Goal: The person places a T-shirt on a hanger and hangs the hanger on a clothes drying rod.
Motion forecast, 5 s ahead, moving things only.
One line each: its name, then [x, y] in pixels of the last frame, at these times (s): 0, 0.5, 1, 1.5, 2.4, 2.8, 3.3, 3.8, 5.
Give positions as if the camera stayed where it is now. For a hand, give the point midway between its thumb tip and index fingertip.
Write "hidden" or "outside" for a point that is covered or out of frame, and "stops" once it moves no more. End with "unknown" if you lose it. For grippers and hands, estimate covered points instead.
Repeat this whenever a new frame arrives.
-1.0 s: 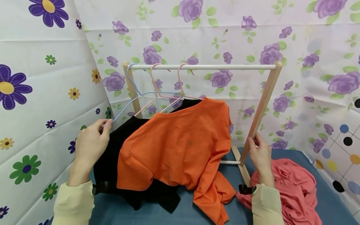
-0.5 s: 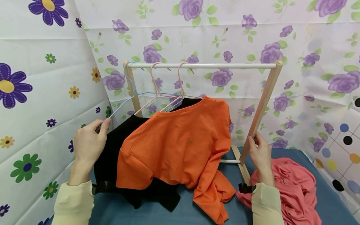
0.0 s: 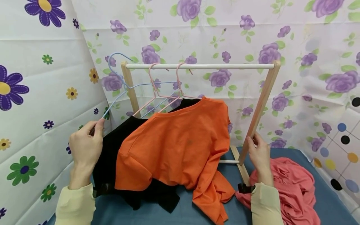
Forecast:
light blue clothes hanger: [128, 89] [114, 97] [109, 102] [97, 108] [64, 114] [58, 115] [69, 112] [79, 110] [84, 111]
pink printed T-shirt: [289, 187] [289, 187] [289, 187] [289, 187] [289, 187] [289, 187] [289, 187] [289, 187] [282, 184]
left hand: [104, 123] [99, 136] [91, 141] [74, 145] [51, 155] [49, 154] [58, 152] [66, 149] [68, 149]
right hand: [245, 132] [245, 133] [245, 133] [247, 134] [250, 138] [257, 139] [273, 142] [286, 162] [295, 177]

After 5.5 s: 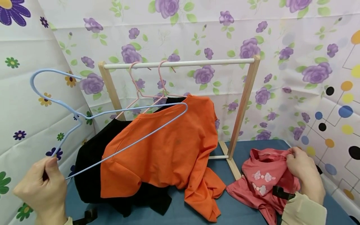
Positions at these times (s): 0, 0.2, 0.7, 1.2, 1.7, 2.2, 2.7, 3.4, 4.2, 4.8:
light blue clothes hanger: [80, 116] [92, 118] [122, 119] [138, 116] [123, 114] [119, 114] [132, 116] [139, 117] [146, 119] [156, 119]
pink printed T-shirt: [267, 178] [267, 178] [249, 177] [244, 166] [237, 155] [229, 153] [232, 160] [237, 166] [236, 168] [233, 169]
left hand: [56, 158] [61, 156] [87, 152] [106, 147] [98, 145] [96, 146] [103, 146] [110, 147] [114, 150] [121, 147]
right hand: [284, 152] [287, 149] [276, 137] [255, 114] [223, 95] [213, 88] [219, 101] [227, 113] [227, 116] [227, 122]

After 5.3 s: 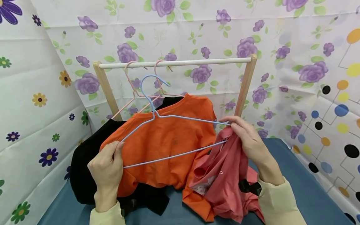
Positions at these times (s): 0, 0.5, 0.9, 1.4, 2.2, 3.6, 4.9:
light blue clothes hanger: [156, 114] [156, 115] [161, 117] [159, 117] [167, 124] [184, 126] [205, 135]
left hand: [121, 144] [121, 144] [125, 144] [125, 144] [128, 147] [144, 148] [163, 151]
right hand: [223, 123] [230, 126] [230, 129] [235, 133] [233, 138] [222, 139] [212, 142]

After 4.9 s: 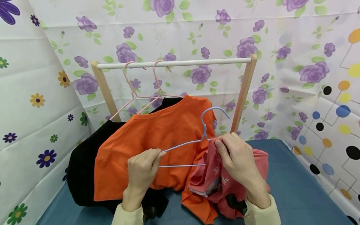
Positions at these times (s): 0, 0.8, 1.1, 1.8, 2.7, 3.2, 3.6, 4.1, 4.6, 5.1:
light blue clothes hanger: [205, 136] [222, 140] [236, 136] [254, 134] [257, 133] [253, 135] [247, 136] [238, 137] [231, 141] [218, 145]
pink printed T-shirt: [224, 179] [222, 177] [228, 178] [236, 176] [231, 173] [226, 172] [225, 176] [221, 180] [216, 183] [213, 185]
left hand: [162, 153] [175, 155] [159, 146] [200, 173] [175, 160] [164, 154] [172, 155] [170, 156] [173, 157] [177, 159]
right hand: [212, 143] [217, 146] [230, 141] [248, 140] [252, 139] [247, 141] [240, 144] [231, 146] [223, 151] [211, 153]

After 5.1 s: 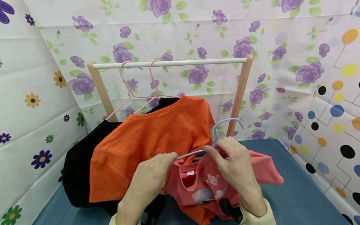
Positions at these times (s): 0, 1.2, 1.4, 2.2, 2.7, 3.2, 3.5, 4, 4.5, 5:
light blue clothes hanger: [214, 144] [186, 142] [184, 141] [190, 129] [192, 130] [185, 127] [171, 122] [157, 113] [157, 113] [162, 109]
pink printed T-shirt: [209, 184] [200, 187] [198, 186] [197, 180] [198, 180] [194, 178] [188, 174] [178, 165] [177, 164] [177, 160]
left hand: [173, 159] [166, 153] [162, 153] [145, 153] [148, 157] [142, 151] [131, 148] [121, 146] [119, 152] [125, 146]
right hand: [207, 153] [204, 149] [207, 149] [222, 142] [225, 143] [225, 144] [225, 139] [231, 128] [228, 123] [225, 128]

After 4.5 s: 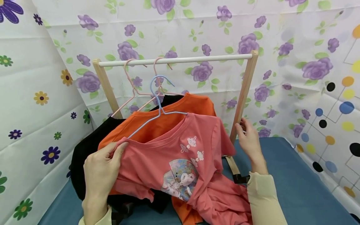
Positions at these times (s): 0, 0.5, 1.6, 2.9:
light blue clothes hanger: [161, 110] [166, 106] [179, 84] [184, 89]
pink printed T-shirt: [181, 161] [181, 157] [187, 142] [186, 145]
left hand: [125, 148] [130, 143] [145, 117] [150, 122]

